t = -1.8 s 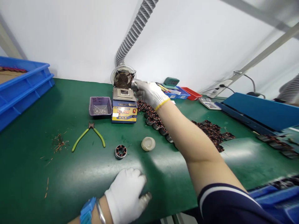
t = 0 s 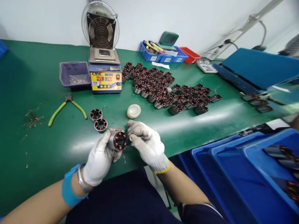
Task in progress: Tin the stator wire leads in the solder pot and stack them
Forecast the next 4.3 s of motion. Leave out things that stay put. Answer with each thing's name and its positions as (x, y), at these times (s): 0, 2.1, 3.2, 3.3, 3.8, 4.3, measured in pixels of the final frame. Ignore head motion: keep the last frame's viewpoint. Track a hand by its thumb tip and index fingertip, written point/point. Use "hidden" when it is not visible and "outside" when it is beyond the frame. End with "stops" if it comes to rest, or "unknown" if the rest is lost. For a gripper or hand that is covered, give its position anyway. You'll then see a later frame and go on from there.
copper-wound stator: (118, 140) (111, 143) (133, 136) (131, 139) (146, 116) (146, 114)
right hand: (129, 136)/(131, 142) (118, 151)/(109, 125) (129, 144)/(129, 125) (130, 145)/(131, 125) (143, 120)/(148, 111) (141, 120)/(144, 108)

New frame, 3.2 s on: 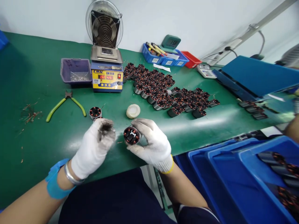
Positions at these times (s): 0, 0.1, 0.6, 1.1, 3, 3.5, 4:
copper-wound stator: (132, 135) (130, 138) (146, 116) (145, 114) hidden (114, 33) (116, 36)
left hand: (113, 129)/(112, 131) (118, 134)/(116, 136) (123, 139)/(122, 132) (127, 145)/(127, 135) (117, 135)/(113, 124) (118, 139)/(116, 126) (113, 133)/(111, 123)
right hand: (128, 143)/(129, 124) (129, 144)/(131, 124) (143, 121)/(149, 112) (141, 120)/(144, 108) unknown

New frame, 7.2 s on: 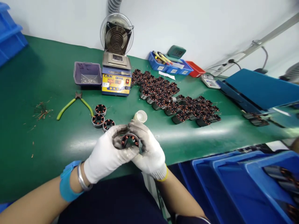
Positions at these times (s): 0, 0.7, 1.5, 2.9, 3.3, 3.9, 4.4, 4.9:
copper-wound stator: (130, 141) (144, 136) (153, 122) (147, 57) (122, 38) (120, 52) (123, 114) (110, 124)
left hand: (137, 144)/(129, 133) (125, 135)/(121, 144) (129, 134)/(123, 125) (122, 134)/(117, 124) (121, 136)/(119, 126) (124, 140)/(121, 128) (133, 160)/(134, 143) (129, 151)/(126, 134)
right hand: (127, 147)/(129, 128) (138, 141)/(145, 126) (151, 129)/(153, 116) (150, 62)/(143, 52) (125, 52)/(120, 47) (119, 44)/(124, 51) (119, 122)/(121, 106) (150, 110)/(157, 92)

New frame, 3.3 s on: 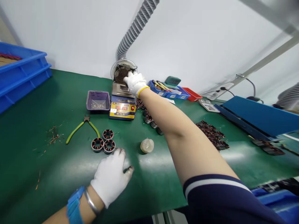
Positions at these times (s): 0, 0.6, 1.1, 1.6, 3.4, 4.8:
copper-wound stator: (129, 76) (128, 85) (129, 142) (112, 150) stops
copper-wound stator: hidden hidden hidden hidden (139, 181) (154, 183)
left hand: (127, 165)/(124, 153) (130, 171)/(126, 155) (140, 198)/(140, 174) (135, 184)/(132, 162) unknown
right hand: (131, 85)/(127, 81) (127, 80)/(131, 85) (126, 150)/(127, 133) (155, 138)/(161, 121) (148, 177)/(146, 184) (152, 190)/(153, 169)

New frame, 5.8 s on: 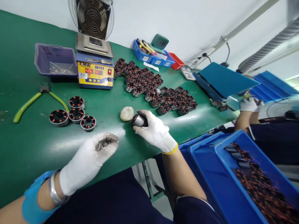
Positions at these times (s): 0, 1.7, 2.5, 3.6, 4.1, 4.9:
copper-wound stator: (139, 120) (100, 13) (109, 66) (88, 128) stops
copper-wound stator: hidden hidden hidden (133, 111) (112, 137) (111, 163)
left hand: (120, 143)/(119, 144) (109, 138)/(107, 125) (118, 152)/(117, 136) (114, 139)/(118, 130) (111, 136)/(115, 135) (86, 123)/(102, 134)
right hand: (136, 127)/(137, 113) (98, 32)/(97, 23) (106, 93)/(107, 79) (134, 119)/(132, 95) (131, 134)/(128, 132) (127, 157)/(116, 167)

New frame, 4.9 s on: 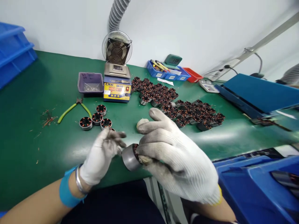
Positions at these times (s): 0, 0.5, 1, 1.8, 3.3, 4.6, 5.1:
copper-wound stator: (132, 157) (124, 140) (134, 149) (139, 152) (159, 130) hidden (121, 59)
left hand: (112, 127)/(122, 138) (136, 145)/(123, 131) (127, 146)/(126, 147) (130, 155)/(123, 157) (134, 161)/(137, 160) (130, 160)/(129, 143) (131, 162)/(130, 143)
right hand: (144, 155)/(137, 159) (181, 153)/(178, 151) (133, 154)/(134, 139) (137, 159)/(141, 143) (156, 135)/(159, 124) unknown

